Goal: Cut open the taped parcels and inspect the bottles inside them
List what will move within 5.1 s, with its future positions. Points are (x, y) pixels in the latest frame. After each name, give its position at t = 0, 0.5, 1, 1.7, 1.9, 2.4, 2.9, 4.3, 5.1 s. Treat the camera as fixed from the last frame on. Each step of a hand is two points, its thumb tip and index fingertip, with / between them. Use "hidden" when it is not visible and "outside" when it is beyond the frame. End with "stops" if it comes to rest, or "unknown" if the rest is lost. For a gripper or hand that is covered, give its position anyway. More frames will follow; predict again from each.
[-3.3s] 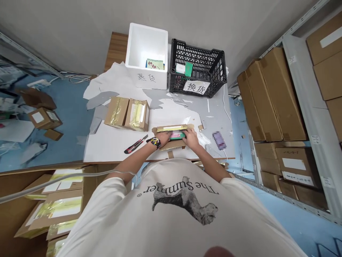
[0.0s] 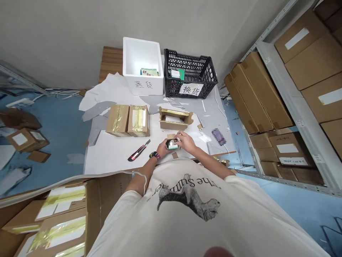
green product box: (172, 144) (173, 145) (172, 145) (175, 146) (177, 147) (183, 150) (183, 150) (183, 150) (167, 144)
light blue bottle: hidden hidden (173, 140) (179, 127) (178, 126) (183, 123) (185, 122) (193, 123) (176, 136)
left hand: (174, 150)/(172, 140) (175, 150)/(172, 140) (173, 150)/(171, 141) (165, 131)/(176, 135) (170, 132)/(177, 134) (179, 136)/(174, 128) (172, 132)/(176, 127) (169, 139)/(169, 136) (175, 147)/(171, 135)
right hand: (175, 142)/(173, 140) (177, 144)/(172, 142) (175, 145)/(170, 138) (188, 113)/(188, 109) (185, 112)/(186, 108) (189, 112)/(187, 100) (186, 114)/(188, 99) (196, 122)/(203, 108) (177, 140)/(176, 126)

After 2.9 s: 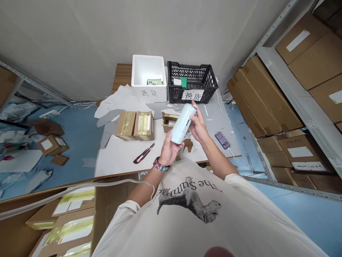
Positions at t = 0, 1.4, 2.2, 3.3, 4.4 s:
green product box: (175, 145) (175, 145) (166, 143) (166, 143) (181, 117)
light blue bottle: (183, 124) (192, 126) (176, 138) (173, 142) (178, 132)
left hand: (171, 133)/(176, 129) (170, 141)/(171, 138) (177, 149)/(173, 138) (177, 149)/(174, 138) (180, 139)/(181, 125)
right hand: (184, 116)/(186, 102) (195, 124)/(202, 111) (178, 141)/(176, 128) (178, 145)/(169, 138) (180, 139)/(177, 118)

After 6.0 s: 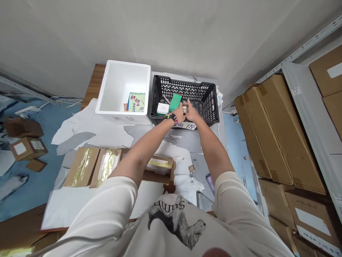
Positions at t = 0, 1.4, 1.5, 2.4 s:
long cardboard parcel with yellow tape and white padding: (157, 168) (172, 191) (182, 200) hidden
left hand: (189, 112)/(187, 101) (148, 186)/(155, 180) (160, 192)/(166, 186) (219, 243)/(213, 228)
right hand: (183, 113)/(186, 98) (179, 202)/(185, 194) (188, 212)/(194, 204) outside

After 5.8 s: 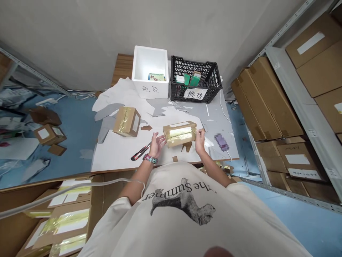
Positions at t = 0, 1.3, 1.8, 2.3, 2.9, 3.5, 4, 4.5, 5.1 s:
cardboard parcel with yellow tape and white label: (180, 133) (173, 142) (166, 143) (165, 142) (164, 142) (165, 141) stops
red and black utility knife: (140, 153) (142, 149) (172, 142) (173, 137) (167, 138) (185, 138) (189, 140) (195, 139) (189, 140)
left hand: (155, 132)/(162, 132) (145, 155)/(142, 151) (164, 141)/(164, 139) (159, 145)/(156, 133) stops
right hand: (195, 131)/(194, 130) (184, 142)/(186, 137) (173, 142)/(176, 134) (176, 143)/(172, 137) (167, 141)/(164, 139) (189, 140)/(186, 139) (198, 142)/(194, 140) (196, 142)/(197, 140) (190, 141)/(192, 140)

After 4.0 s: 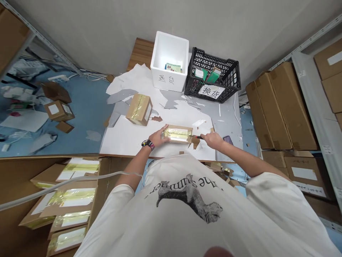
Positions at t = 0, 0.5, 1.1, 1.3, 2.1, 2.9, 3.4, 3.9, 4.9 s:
left hand: (170, 139)/(168, 125) (170, 139)/(168, 125) (170, 139)/(168, 124) (170, 139)/(168, 124) (170, 139)/(169, 124) (170, 139)/(169, 125) (169, 139)/(168, 125) (182, 137)/(186, 128) (183, 135)/(184, 128)
right hand: (208, 140)/(203, 138) (206, 140)/(207, 138) (201, 139)/(202, 137) (200, 139)/(201, 137) (203, 142)/(205, 140) (196, 139)/(197, 138) (200, 142)/(201, 143) stops

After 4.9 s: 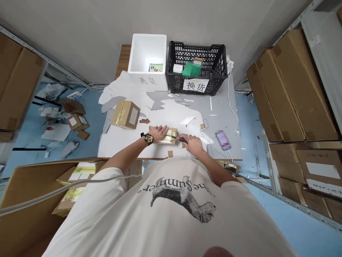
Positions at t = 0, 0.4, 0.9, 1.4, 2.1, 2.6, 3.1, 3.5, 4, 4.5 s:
red and black utility knife: (183, 140) (183, 137) (183, 136) (187, 136) (175, 125) (185, 136) (185, 136) (187, 141) (189, 141) (152, 140)
left hand: (167, 136)/(170, 128) (162, 135)/(169, 129) (163, 136)/(169, 130) (166, 136)/(169, 132) (172, 145)/(171, 137) (170, 145)/(172, 138) (168, 146)/(171, 139) (168, 146)/(172, 140) (169, 145)/(173, 134) (154, 136)/(155, 134)
right hand: (184, 143)/(184, 137) (186, 141)/(183, 134) (185, 139)/(184, 133) (190, 139)/(188, 134) (174, 132)/(175, 126) (185, 138)/(186, 140) (184, 141)/(186, 142) (181, 143)/(186, 145) (188, 143)/(191, 146) (160, 146)/(159, 141)

